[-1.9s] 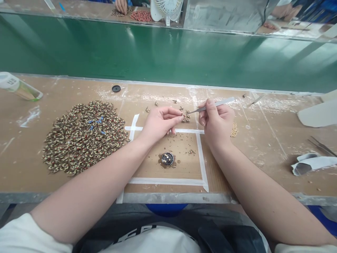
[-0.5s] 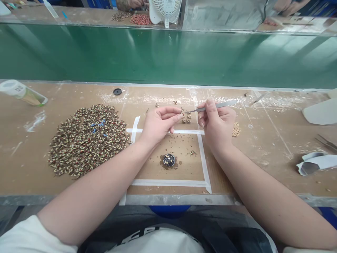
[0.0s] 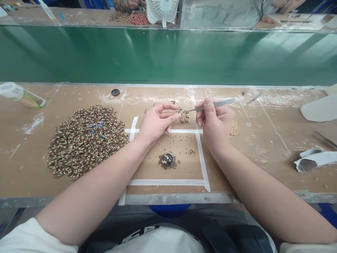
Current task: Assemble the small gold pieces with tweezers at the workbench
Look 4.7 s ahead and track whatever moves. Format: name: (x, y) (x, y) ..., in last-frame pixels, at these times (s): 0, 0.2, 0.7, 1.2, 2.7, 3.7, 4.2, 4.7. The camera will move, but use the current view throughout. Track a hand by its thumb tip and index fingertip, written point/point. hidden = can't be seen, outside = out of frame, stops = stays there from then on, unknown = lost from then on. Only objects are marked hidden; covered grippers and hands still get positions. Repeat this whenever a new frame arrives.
metal tweezers: (210, 105) (230, 94) (223, 98) (221, 97) (212, 107) (195, 122) (182, 148) (178, 155)
small gold piece: (181, 111) (177, 117) (181, 117) hidden hidden hidden hidden hidden
left hand: (181, 115)/(178, 111) (177, 119)/(176, 116) (171, 116)/(172, 109) (182, 116)/(181, 121) (184, 113)/(181, 124) (120, 138)/(121, 141) (127, 134)/(128, 138) (172, 105)/(172, 109)
right hand: (209, 95)/(196, 110) (236, 81)/(216, 97) (218, 91)/(215, 105) (216, 92)/(211, 101) (206, 101)/(193, 114) (190, 117)/(184, 129) (174, 152)/(173, 160) (171, 162)/(175, 168)

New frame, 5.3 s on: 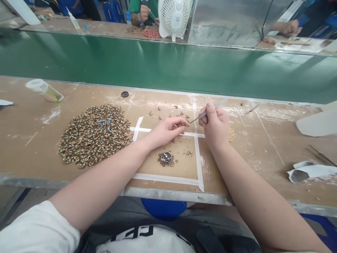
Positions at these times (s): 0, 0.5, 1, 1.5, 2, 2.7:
small gold piece: (187, 124) (187, 123) (185, 120) (185, 119) (186, 116) hidden
left hand: (184, 128)/(189, 127) (184, 124)/(189, 121) (184, 124)/(187, 118) (185, 122)/(187, 116) (186, 119)/(188, 115) (156, 96)/(156, 97)
right hand: (209, 101)/(201, 116) (213, 99)/(203, 115) (208, 100)/(198, 115) (210, 99)/(198, 114) (214, 100)/(198, 114) (199, 104)/(197, 111)

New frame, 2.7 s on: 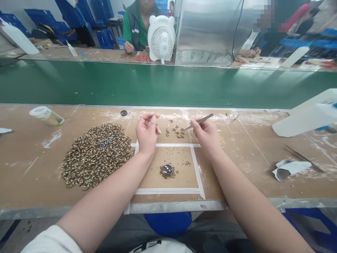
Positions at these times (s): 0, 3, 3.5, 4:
metal tweezers: (199, 122) hidden hidden (189, 126)

